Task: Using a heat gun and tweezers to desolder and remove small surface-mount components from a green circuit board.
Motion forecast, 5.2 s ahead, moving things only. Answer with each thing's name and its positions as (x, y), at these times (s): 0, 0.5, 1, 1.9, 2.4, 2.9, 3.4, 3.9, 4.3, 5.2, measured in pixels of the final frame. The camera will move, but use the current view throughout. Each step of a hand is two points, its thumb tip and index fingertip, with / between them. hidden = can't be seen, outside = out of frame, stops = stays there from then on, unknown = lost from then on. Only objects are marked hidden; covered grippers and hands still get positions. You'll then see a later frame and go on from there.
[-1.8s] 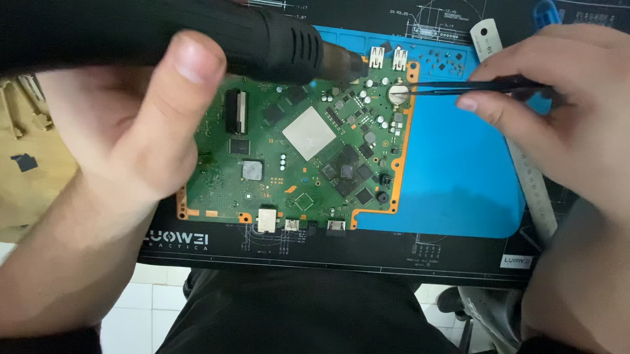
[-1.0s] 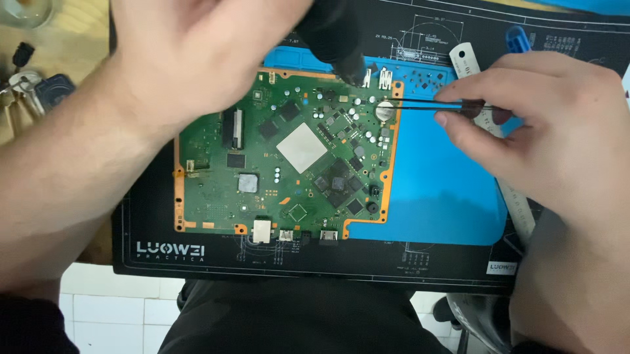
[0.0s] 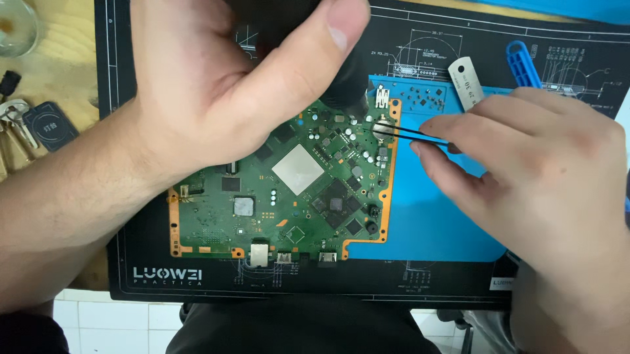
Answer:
black heat gun: (305, 29) (332, 58) (297, 25) (303, 26) (303, 28) (302, 28) (302, 29) (310, 29) (298, 40) (270, 52)
black tweezers: (423, 138) (480, 120) (453, 113) (437, 117) (437, 116) (437, 115) (437, 115) (438, 115) stops
left hand: (201, 51)/(222, 65) (210, 63)/(228, 76) (223, 66)/(238, 78) (235, 69)/(246, 81) (239, 72)/(249, 84) (244, 74)/(251, 85) (245, 75)/(251, 87) (250, 78)/(253, 88) (253, 80)/(255, 90) (271, 80)/(271, 90)
right hand: (414, 142)/(432, 138) (487, 142)/(508, 110) (422, 123)/(429, 107) (410, 128)/(416, 111) (408, 131)/(416, 106) (409, 126)/(418, 108) (410, 128)/(416, 108) stops

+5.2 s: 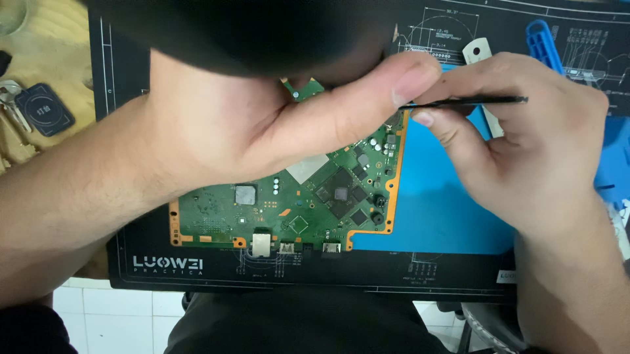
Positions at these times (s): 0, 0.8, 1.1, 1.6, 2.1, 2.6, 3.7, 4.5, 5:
black heat gun: (271, 34) (270, 33) (270, 31) (270, 26) (274, 25) (275, 24) (274, 26) (274, 25) (274, 17)
black tweezers: (454, 102) (455, 102) (452, 102) (448, 104) (449, 104) (450, 105) (468, 105) (453, 106) (450, 105)
left hand: (272, 64)/(271, 75) (276, 70)/(272, 80) (280, 62)/(276, 72) (289, 55)/(282, 65) (287, 61)/(279, 71) (287, 62)/(278, 73) (301, 64)/(289, 74) (309, 66)/(294, 76) (394, 56)/(339, 84)
right hand: (423, 112)/(430, 94) (424, 109)/(431, 94) (423, 110)/(431, 98) (422, 111)/(428, 102) (426, 111)/(426, 100) (425, 112)/(427, 100) (432, 115)/(445, 98) (427, 119)/(429, 101) (423, 116)/(427, 98)

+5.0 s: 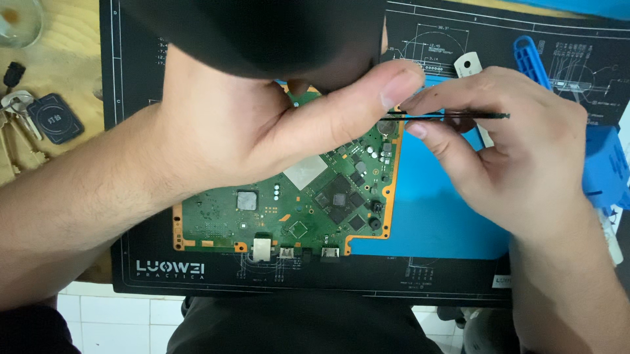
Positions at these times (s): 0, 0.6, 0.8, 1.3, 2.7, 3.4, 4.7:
black heat gun: (276, 37) (266, 28) (270, 24) (272, 20) outside outside outside
black tweezers: (441, 116) (433, 115) (432, 114) (431, 113) (424, 114) stops
left hand: (385, 73)/(335, 98) (397, 84)/(348, 104) (399, 85)/(355, 93) (395, 81)/(355, 89) (400, 76)/(343, 109) (398, 78)/(343, 103) (398, 84)/(351, 101)
right hand: (416, 126)/(419, 109) (410, 126)/(413, 110) (409, 124)/(413, 108) (409, 120)/(410, 110) (401, 131)/(407, 114) stops

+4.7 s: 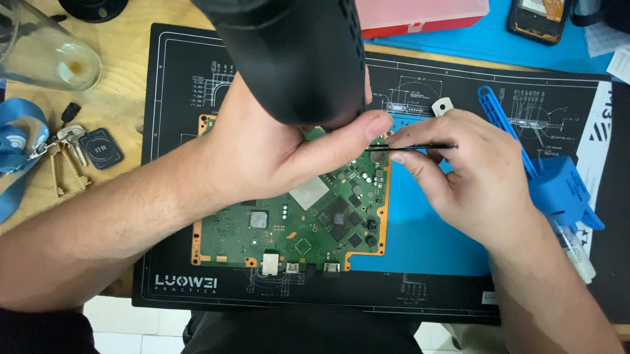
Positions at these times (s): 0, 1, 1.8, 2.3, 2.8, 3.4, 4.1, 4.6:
black heat gun: (298, 57) (293, 37) (295, 34) (299, 41) (301, 43) (301, 46) (303, 48) (306, 51)
left hand: (385, 123)/(352, 134) (383, 117)/(341, 133) (383, 118)/(337, 134) (381, 115)/(335, 135) (382, 117)/(343, 131) (384, 119)/(343, 133) (383, 120)/(352, 128) (384, 121)/(339, 137)

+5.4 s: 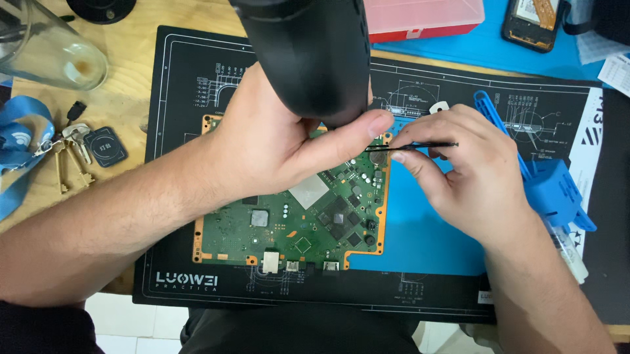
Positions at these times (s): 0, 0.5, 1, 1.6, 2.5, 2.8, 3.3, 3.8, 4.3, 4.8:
black heat gun: (313, 57) (310, 56) (313, 58) (315, 60) (313, 59) (312, 59) (307, 56) (296, 55) stops
black tweezers: (411, 147) (411, 146) (412, 147) (412, 147) (412, 148) (411, 148) (413, 147) (484, 115) (449, 117) (449, 116)
left hand: (388, 123)/(341, 138) (386, 121)/(344, 140) (388, 124)/(347, 136) (387, 124)/(346, 139) (388, 125)/(346, 137) (387, 124)/(349, 136) (387, 118)/(344, 137) (382, 116)/(354, 123) (381, 113)/(354, 118) (382, 114)/(349, 124)
right hand: (394, 154)/(397, 147) (394, 156)/(397, 147) (393, 155)/(397, 148) (394, 155)/(397, 148) (393, 157)/(397, 150) (393, 155)/(396, 148) (395, 156)/(398, 149) (460, 127)/(474, 109) (432, 123)/(439, 114) (431, 125)/(439, 115)

